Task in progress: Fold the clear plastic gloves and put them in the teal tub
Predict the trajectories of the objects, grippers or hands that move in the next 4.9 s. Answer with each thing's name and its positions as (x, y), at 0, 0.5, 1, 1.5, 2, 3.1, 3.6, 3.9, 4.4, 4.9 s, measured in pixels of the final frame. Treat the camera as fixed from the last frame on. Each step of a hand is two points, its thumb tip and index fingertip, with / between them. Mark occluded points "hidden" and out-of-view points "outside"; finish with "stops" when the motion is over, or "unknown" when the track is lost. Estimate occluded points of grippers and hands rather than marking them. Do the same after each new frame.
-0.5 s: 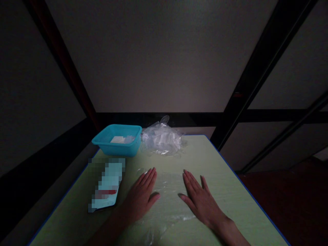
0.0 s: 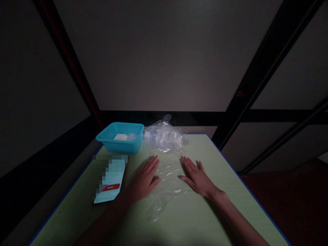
left hand: (157, 178)/(160, 162) (158, 207)/(170, 187) (155, 225)/(163, 208) (158, 229)/(162, 206) (160, 188)/(161, 191) (161, 181)/(164, 174) (157, 180)/(163, 171) (166, 192)/(168, 174) (164, 200)/(168, 177) (147, 204)/(152, 187)
right hand: (181, 177)/(180, 160) (172, 185)/(169, 169) (170, 197)/(168, 190) (160, 204)/(162, 208) (173, 183)/(172, 188) (174, 187)/(173, 188) (173, 195)/(172, 187) (177, 185)/(175, 184) (186, 169)/(182, 163) (186, 178)/(181, 164)

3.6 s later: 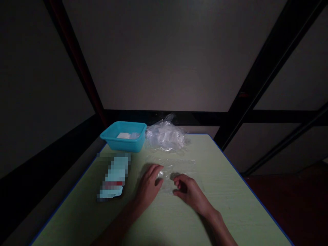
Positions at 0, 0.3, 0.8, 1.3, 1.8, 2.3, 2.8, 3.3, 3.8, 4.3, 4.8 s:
clear plastic glove: (170, 176) (172, 177) (174, 178) (175, 177) (173, 198) (166, 196) (167, 197) (168, 197) (168, 201) (168, 201) (168, 197)
left hand: (159, 179)/(165, 169) (168, 190)/(170, 173) (166, 198)/(170, 175) (149, 201)/(155, 185) (142, 191)/(151, 181) (142, 178)/(152, 171) (163, 185)/(166, 169) (161, 181)/(168, 170) (162, 187)/(169, 172) (161, 189)/(171, 175) (177, 238)/(193, 215)
right hand: (175, 193)/(173, 185) (179, 184)/(177, 183) (188, 168)/(184, 162) (187, 177)/(182, 163) (194, 208)/(185, 194) (181, 241)/(171, 226) (170, 185)/(166, 167) (171, 176)/(166, 164) (171, 186)/(166, 164) (170, 199)/(166, 173) (171, 190)/(166, 171)

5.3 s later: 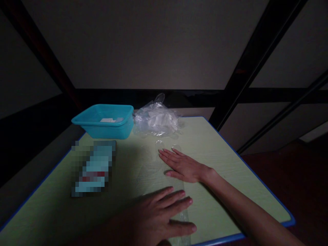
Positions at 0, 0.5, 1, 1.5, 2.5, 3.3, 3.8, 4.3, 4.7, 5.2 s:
left hand: outside/(198, 232) outside outside (168, 242)/(180, 209) (145, 197)/(156, 188) (142, 200)/(151, 189) (141, 199)/(152, 190) (141, 208)/(150, 185) (141, 190)/(145, 185) (140, 183)/(146, 187)
right hand: (165, 176)/(159, 157) (165, 176)/(159, 157) (165, 176)/(159, 157) (172, 173)/(165, 167) outside (198, 213)/(189, 211) (190, 202)/(179, 186) (187, 194)/(177, 191) (187, 193)/(178, 191) (184, 186)/(183, 193)

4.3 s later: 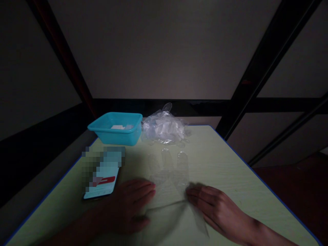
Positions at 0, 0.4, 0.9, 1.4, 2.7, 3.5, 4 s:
clear plastic glove: (170, 195) (170, 195) (170, 193) (169, 189) (169, 189) (168, 175) (168, 172)
left hand: (148, 218)/(157, 194) (149, 199)/(152, 194) (147, 191)/(153, 196) (146, 195)/(153, 198) (146, 192)/(152, 197) (151, 181)/(149, 181) (150, 180)/(149, 163)
right hand: (196, 207)/(185, 203) (196, 205)/(186, 203) (192, 198)/(191, 205) (191, 193)/(193, 201) (190, 198)/(185, 201) (178, 166)/(187, 183) (178, 164)/(185, 169)

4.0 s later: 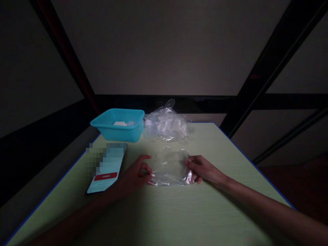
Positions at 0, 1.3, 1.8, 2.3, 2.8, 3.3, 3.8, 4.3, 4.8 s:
left hand: (152, 177)/(151, 160) (149, 175)/(146, 161) (158, 208)/(168, 176) (157, 212)/(167, 177) (157, 213)/(168, 178) unknown
right hand: (181, 162)/(187, 167) (192, 173)/(187, 167) (177, 202)/(172, 168) (177, 202)/(173, 169) (178, 200)/(174, 166) (178, 179)/(178, 156) (185, 166)/(186, 151) (188, 163)/(185, 158) (188, 164)/(185, 158)

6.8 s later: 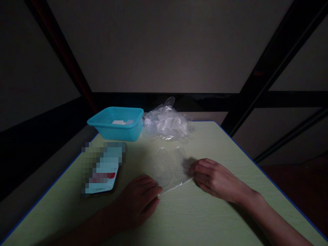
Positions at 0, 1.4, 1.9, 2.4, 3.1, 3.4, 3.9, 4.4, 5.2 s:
clear plastic glove: (169, 170) (181, 186) (174, 195) (172, 182) (174, 178) (173, 179) (171, 177) (162, 177) (166, 179)
left hand: (157, 196)/(164, 194) (150, 182)/(155, 186) (158, 165)/(153, 171) (161, 157)/(160, 162) (166, 152)/(171, 149) (165, 162)/(171, 156) (165, 155)/(168, 149) (164, 154)/(171, 151) (175, 185)/(184, 174)
right hand: (194, 177)/(192, 181) (208, 171)/(206, 176) (189, 165)/(193, 167) (189, 163)/(191, 163) (200, 161)/(195, 164) (202, 167)/(192, 171) (206, 173)/(195, 180) (199, 193)/(186, 197) (206, 171)/(196, 172)

